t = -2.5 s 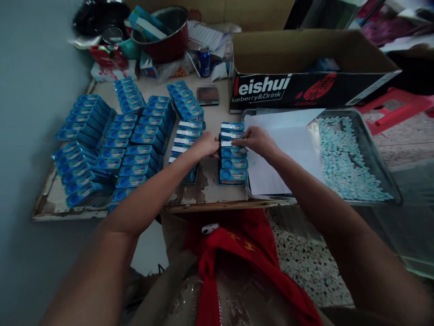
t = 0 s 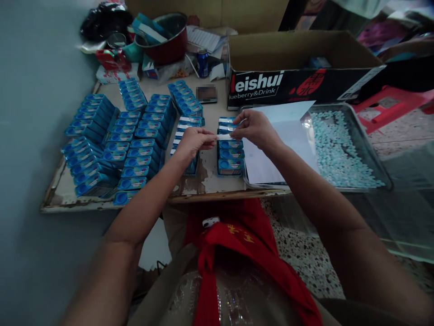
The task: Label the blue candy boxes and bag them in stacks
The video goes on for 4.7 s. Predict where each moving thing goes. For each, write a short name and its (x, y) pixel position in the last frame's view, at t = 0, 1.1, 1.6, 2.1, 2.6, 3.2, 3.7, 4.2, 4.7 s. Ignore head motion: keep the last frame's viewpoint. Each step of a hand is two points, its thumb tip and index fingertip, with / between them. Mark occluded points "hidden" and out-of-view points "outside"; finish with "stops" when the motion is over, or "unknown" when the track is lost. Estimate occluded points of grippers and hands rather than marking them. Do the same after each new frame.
silver label strip: hidden hidden hidden hidden hidden hidden (297, 112) (296, 124) (231, 146)
silver label strip: hidden hidden hidden hidden hidden hidden hidden (324, 155) (253, 165)
left hand: (218, 139)/(214, 137) (212, 147)/(215, 141) (285, 94)/(279, 97) (287, 100)/(291, 98) (288, 96)/(293, 95) (295, 97)/(299, 96) (285, 106)/(290, 100) (298, 120)/(279, 127) (229, 144)/(222, 146)
right hand: (230, 137)/(234, 127) (239, 141)/(243, 134) (301, 106)/(296, 118) (318, 103)/(313, 97) (306, 108)/(297, 109) (312, 105)/(305, 93) (322, 114)/(320, 120) (303, 120)/(309, 130) (240, 144)/(248, 152)

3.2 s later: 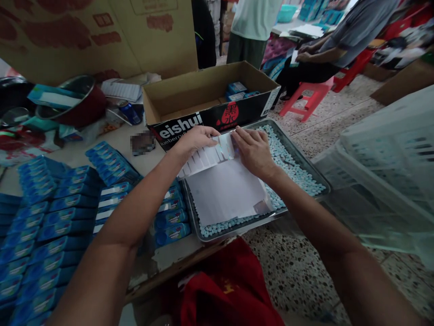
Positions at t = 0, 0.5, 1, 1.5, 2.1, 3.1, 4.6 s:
silver label strip: hidden (232, 148) (216, 193) (163, 228) (166, 229) hidden (177, 224)
silver label strip: hidden hidden (251, 230) (191, 250) (188, 246) (164, 248) (174, 241)
left hand: (218, 144)/(223, 141) (218, 148)/(220, 140) (210, 196)/(204, 194) (159, 229)/(153, 232) (156, 233)/(152, 241) (171, 257)/(167, 260) (155, 241)/(163, 239)
right hand: (237, 145)/(228, 135) (243, 162)/(245, 166) (214, 197)/(228, 198) (169, 227)/(184, 229) (174, 222)/(181, 227) (152, 214)/(166, 214) (182, 229)/(191, 220)

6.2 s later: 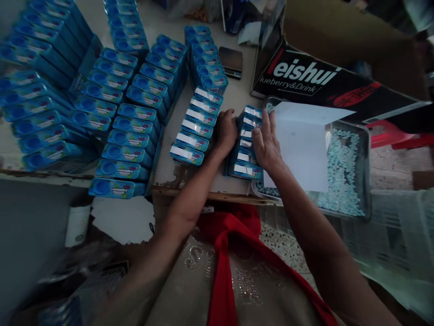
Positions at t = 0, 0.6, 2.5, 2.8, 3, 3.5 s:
row of blue candy boxes: (248, 143) (247, 144) (242, 111) stops
row of blue candy boxes with silver labels: (197, 126) (197, 126) (272, 61) (266, 59) (297, 41) (297, 41)
row of unlabelled blue candy boxes: (205, 59) (205, 59) (205, 59) (205, 59) (204, 63) (203, 119)
holographic label sheet with white backing: (300, 145) (300, 145) (300, 145) (300, 145) (295, 146) (286, 148)
left hand: (234, 117)/(240, 112) (226, 171)/(222, 151) unknown
right hand: (254, 130)/(263, 107) (270, 148)/(268, 127) (293, 22)/(275, 7) (303, 25)/(266, 43) (333, 79)/(326, 76) (324, 104)/(319, 106)

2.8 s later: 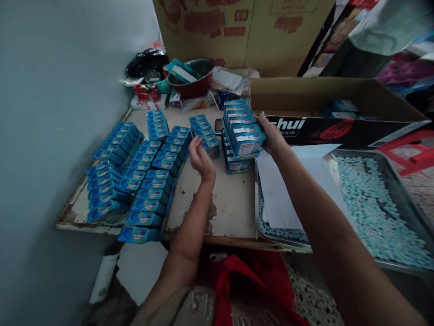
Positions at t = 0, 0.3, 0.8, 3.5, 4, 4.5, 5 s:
row of blue candy boxes with silver labels: (242, 128) (247, 119) stops
row of unlabelled blue candy boxes: (205, 135) (207, 133) (209, 170) (231, 182) stops
holographic label sheet with white backing: (298, 186) (295, 183) (298, 183) (353, 136) (346, 146) (345, 152) (325, 183)
left hand: (202, 142)/(198, 133) (220, 154)/(194, 146) (222, 194)/(188, 180) (314, 158)/(310, 146) (314, 164)/(308, 148) (314, 138)/(303, 135) (372, 170)/(352, 173)
right hand: (260, 107)/(243, 116) (293, 133)/(290, 130) (312, 142)/(309, 144) unknown

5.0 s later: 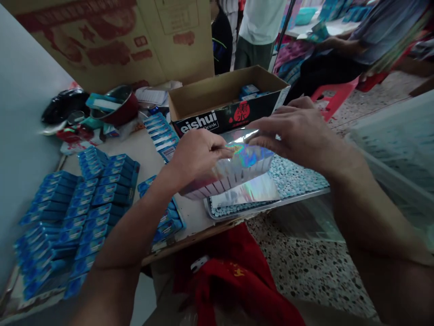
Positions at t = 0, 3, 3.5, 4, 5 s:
holographic label sheet with white backing: (229, 165) hidden hidden (194, 190) (192, 195)
right hand: (248, 141)/(250, 134) (237, 32)/(231, 21) unknown

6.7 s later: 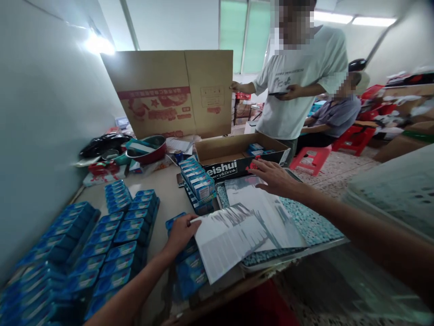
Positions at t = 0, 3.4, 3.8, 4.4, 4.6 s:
holographic label sheet with white backing: (229, 240) (224, 230) (226, 227) (226, 223) (225, 233)
left hand: (201, 220)/(202, 223) (197, 236)/(205, 237) (200, 229)/(204, 231) (197, 224)/(202, 229) (195, 231)/(201, 237)

